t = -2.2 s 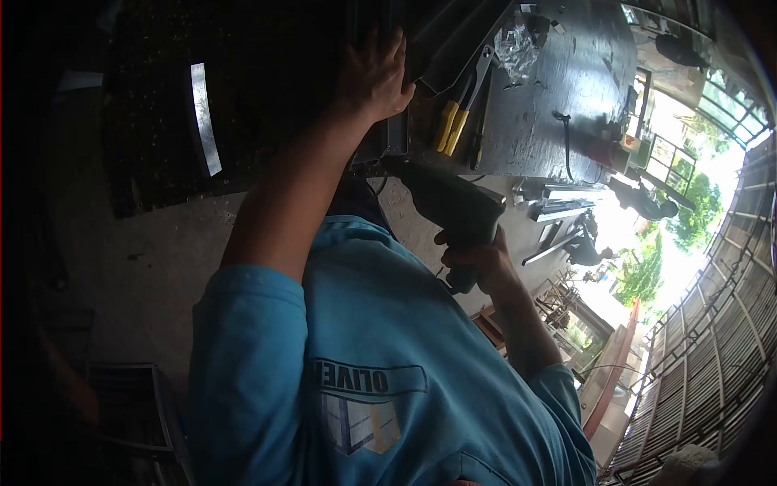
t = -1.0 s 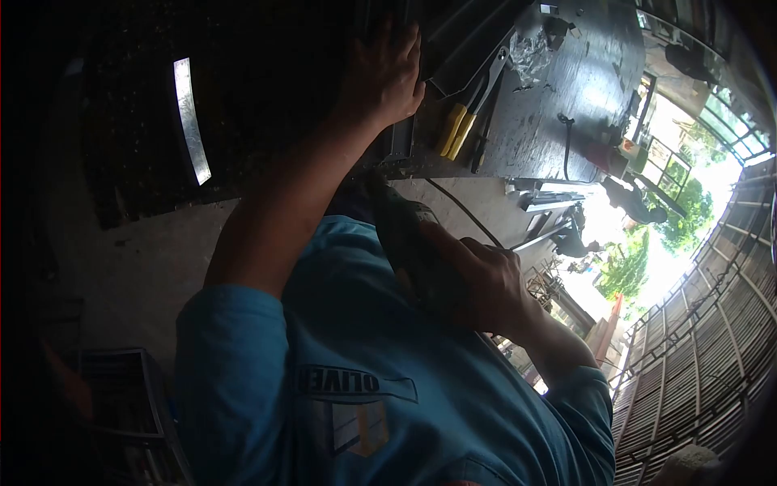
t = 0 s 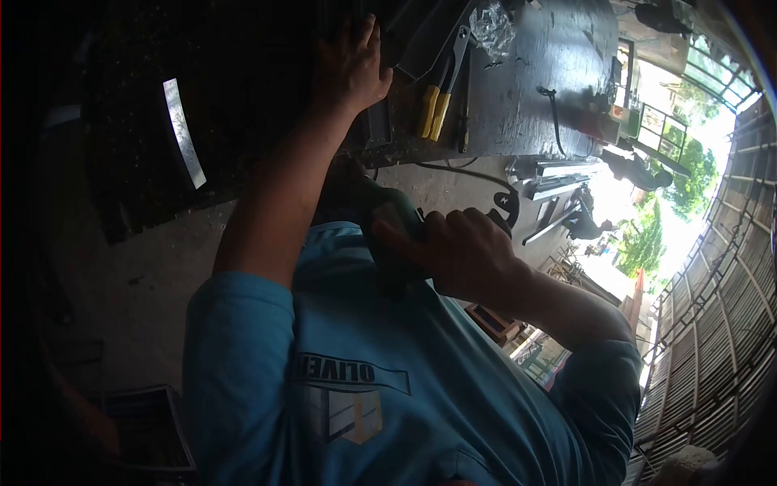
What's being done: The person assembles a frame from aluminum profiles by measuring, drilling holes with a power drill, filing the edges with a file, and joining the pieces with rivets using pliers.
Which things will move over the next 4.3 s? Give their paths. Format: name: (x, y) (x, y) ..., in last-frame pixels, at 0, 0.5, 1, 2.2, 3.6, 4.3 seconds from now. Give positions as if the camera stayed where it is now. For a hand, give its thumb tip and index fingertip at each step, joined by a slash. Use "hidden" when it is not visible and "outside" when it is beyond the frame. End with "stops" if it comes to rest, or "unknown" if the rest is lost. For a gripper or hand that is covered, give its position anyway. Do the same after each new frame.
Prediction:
green power drill: (393, 233) (447, 157) (519, 188) (514, 104) stops
flat metal file: (465, 114) (465, 114) (465, 114) (361, 239) (350, 210) (373, 220)
long dark aluminum profile: (333, 24) (333, 24) (333, 24) (324, 41) (324, 59) (327, 58)
left hand: (382, 66)/(374, 23) (385, 65)/(374, 23) (397, 67)/(386, 27) (340, 122)/(329, 65) (352, 97)/(345, 71) (354, 96)/(345, 72)
right hand: (430, 257)/(378, 223) (464, 208)/(445, 160) (527, 223)/(528, 181) (368, 266)/(361, 269) (355, 217)/(348, 224) (377, 228)/(368, 237)

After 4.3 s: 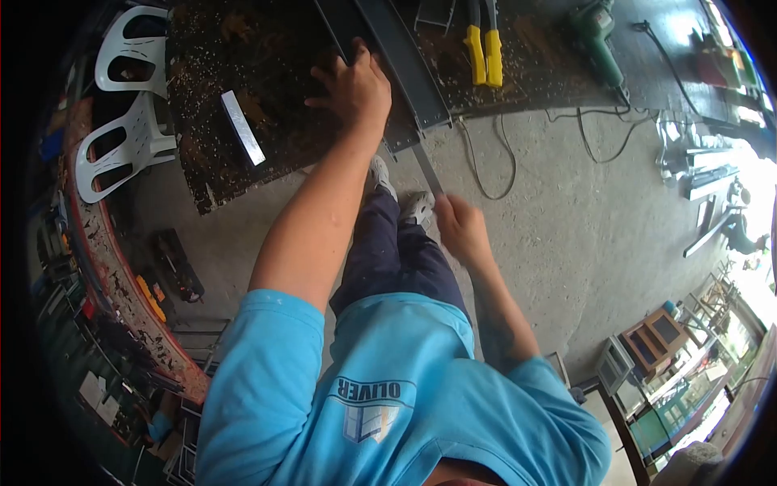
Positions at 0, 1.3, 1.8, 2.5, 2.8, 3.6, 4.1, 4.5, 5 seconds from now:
flat metal file: (433, 185) (379, 203) (376, 178) (415, 159) (400, 153) (460, 152) (391, 180) (417, 214) (459, 182)
long dark aluminum profile: (350, 39) (339, 14) (339, 13) (336, 9) (341, 7) (344, 6) (343, 7) (310, 10) (327, 7)
long dark aluminum profile: (393, 36) (393, 36) (393, 36) (393, 36) (393, 36) (393, 36) (393, 36) (393, 36) (372, 13)
left hand: (373, 58)/(359, 41) (366, 33)/(356, 14) (365, 33)/(358, 15) (370, 34)/(363, 19) (371, 30)/(370, 20) (372, 38)/(369, 27) (376, 36)/(373, 24) (341, 40)/(336, 23) (413, 17)/outside
right hand: (439, 194)/(438, 209) (396, 194)/(382, 190) (389, 175)/(371, 180) (421, 160)/(415, 154) (410, 167)/(401, 164) (471, 154)/(457, 151) (398, 178)/(387, 179) (439, 216)/(411, 212) (469, 201)/(459, 218)

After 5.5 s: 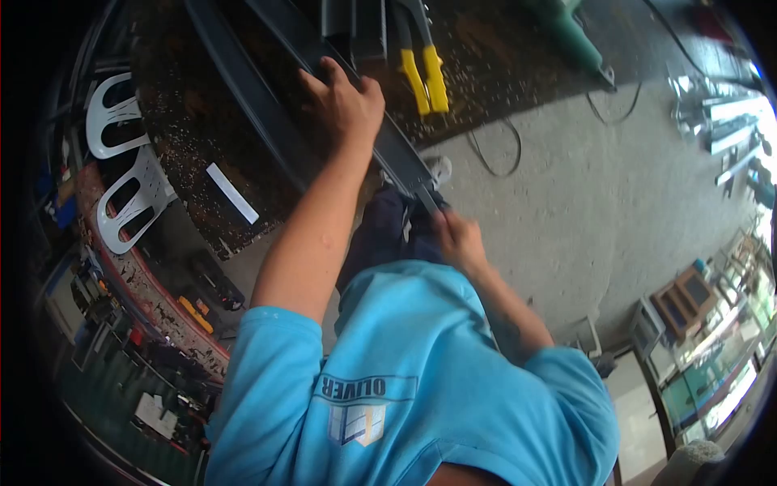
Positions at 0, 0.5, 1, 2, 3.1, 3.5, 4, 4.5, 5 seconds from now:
flat metal file: (433, 211) (438, 219) (436, 210) (472, 239) (405, 248) (428, 222) (442, 213) (447, 213) (451, 213)
right hand: (429, 208)/(432, 219) (438, 221)/(442, 232) (441, 217)/(446, 230) (480, 245)/(472, 230) (411, 236)/(398, 245) (428, 207)/(424, 220) (440, 197)/(437, 207) (445, 204)/(445, 214) (453, 197)/(454, 210)

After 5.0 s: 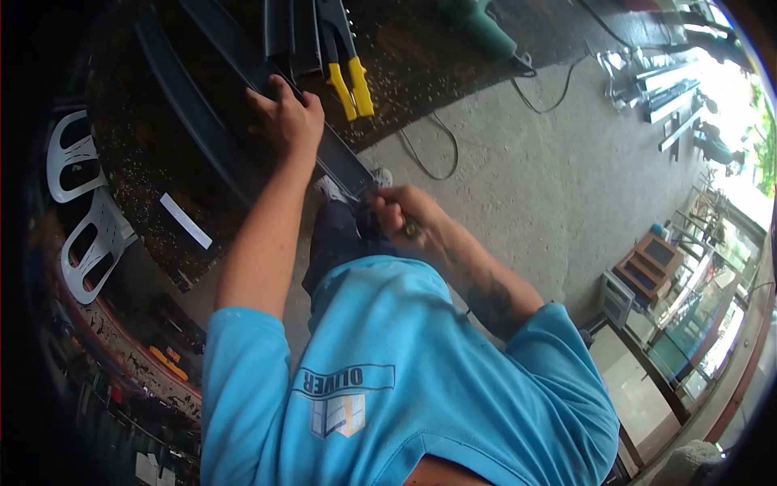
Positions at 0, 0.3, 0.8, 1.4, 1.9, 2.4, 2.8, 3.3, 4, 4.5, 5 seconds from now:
flat metal file: (386, 204) (400, 195) (398, 188) (377, 230) (394, 243) (517, 243) (520, 249) (539, 264) (517, 212) (545, 162) (399, 28)
long dark aluminum profile: (192, 112) (192, 112) (192, 112) (192, 112) (192, 112) (192, 112) (192, 112) (192, 112) (150, 106) (156, 117) (179, 105)
long dark aluminum profile: (270, 87) (281, 93) (287, 96) (286, 95) (269, 82) (119, 32) hidden (247, 83) stops
left hand: (304, 92)/(274, 74) (303, 93)/(273, 76) (301, 94)/(273, 77) (304, 92)/(276, 73) (303, 93)/(275, 74) (180, 133)/(86, 134) unknown
right hand: (387, 189)/(389, 200) (392, 189)/(375, 195) (393, 176)/(381, 187) (359, 205)/(353, 213) (396, 239)/(382, 249) (520, 282)/(523, 247) (515, 296)/(527, 261) (535, 284)/(546, 263) (510, 237)/(523, 207) (531, 170)/(550, 148) (393, 53)/(400, 22)

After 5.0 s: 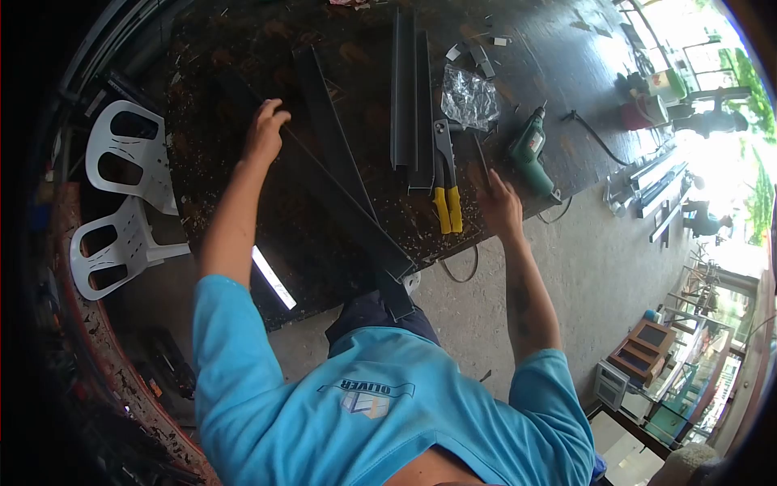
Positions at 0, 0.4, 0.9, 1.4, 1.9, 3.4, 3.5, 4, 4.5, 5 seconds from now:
green power drill: (528, 152) (528, 152) (528, 152) (526, 143) (506, 278) (410, 286) (411, 287) (419, 293) (445, 235) (429, 284)
long dark aluminum profile: (310, 176) (301, 182) (335, 184) (336, 170) stops
long dark aluminum profile: (340, 164) (343, 168) (354, 169) (363, 158) stops
left hand: (278, 122)/(288, 114) (337, 201)/(315, 169) (392, 229)/(351, 200) (393, 190)/(351, 162) (404, 224)/(401, 189) (403, 215)/(401, 201) stops
right hand: (485, 192)/(493, 170) (413, 311)/(404, 301) (431, 284)/(429, 266) (515, 170)/(541, 135) (515, 325)/(527, 266) (430, 326)/(421, 267) (435, 327)/(420, 267) (453, 328)/(422, 280) (467, 263)/(451, 234) (445, 323)/(445, 267)

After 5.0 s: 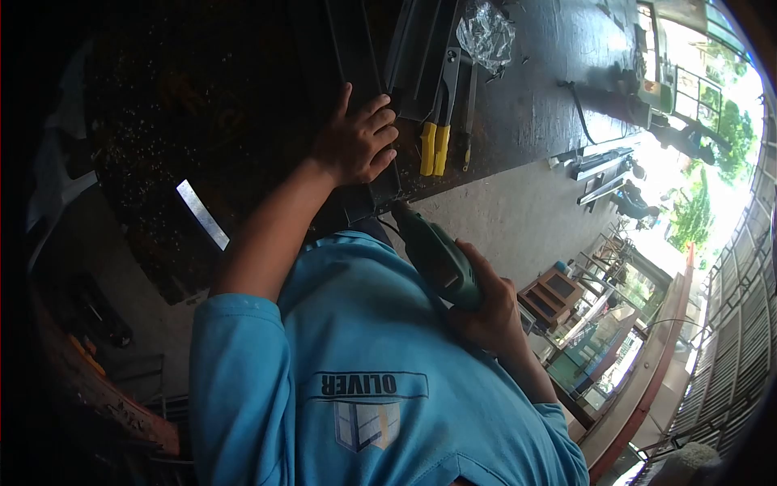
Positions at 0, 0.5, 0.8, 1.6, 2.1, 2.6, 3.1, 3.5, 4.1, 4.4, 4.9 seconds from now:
green power drill: (437, 258) (418, 259) (415, 256) (437, 195) (453, 243) (419, 275) (404, 275) (396, 281) (388, 286) stops
right hand: (453, 305)/(461, 242) (441, 304)/(435, 241) (443, 307)/(427, 241) (470, 228)/(433, 160) (458, 290)/(450, 250) (436, 323)/(442, 260) (425, 322)/(429, 260) (418, 325)/(413, 265) (417, 332)/(391, 273) (421, 327)/(390, 274) (414, 321)/(383, 275)

